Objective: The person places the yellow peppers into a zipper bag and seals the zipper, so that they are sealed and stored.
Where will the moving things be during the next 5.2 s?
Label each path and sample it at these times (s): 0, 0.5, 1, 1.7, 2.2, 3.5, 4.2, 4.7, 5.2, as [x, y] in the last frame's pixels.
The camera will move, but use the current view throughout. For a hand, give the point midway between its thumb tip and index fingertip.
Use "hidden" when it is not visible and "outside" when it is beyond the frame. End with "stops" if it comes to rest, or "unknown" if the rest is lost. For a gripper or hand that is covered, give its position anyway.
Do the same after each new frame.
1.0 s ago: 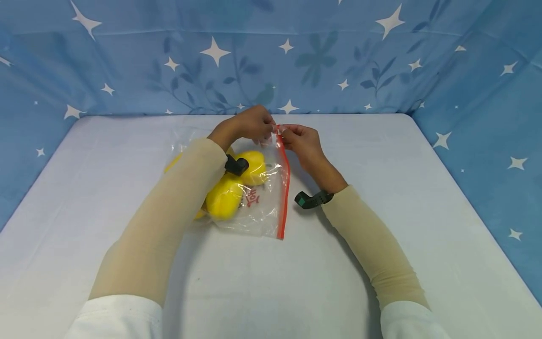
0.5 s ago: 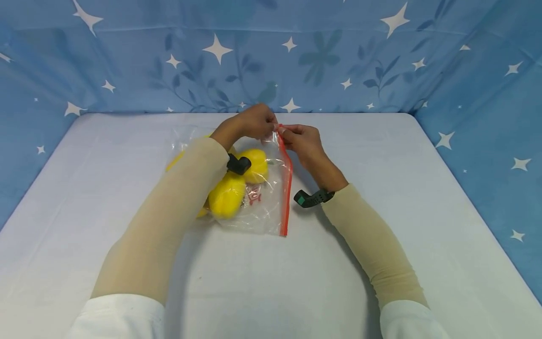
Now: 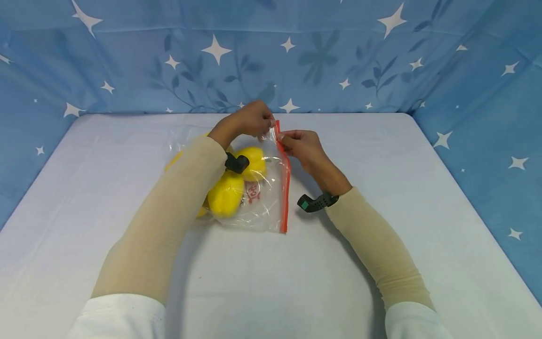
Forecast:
clear zipper bag of yellow peppers: [231, 179] [232, 179] [230, 179] [230, 179] [229, 180] [230, 177] [231, 180] [227, 181] [244, 174]
left hand: [277, 126] [276, 124] [275, 123] [273, 121] [272, 119] [269, 114] [270, 122] [254, 128] [226, 134]
right hand: [283, 135] [283, 142] [284, 151] [285, 171] [286, 188] [294, 220] [289, 182] [283, 161] [305, 158]

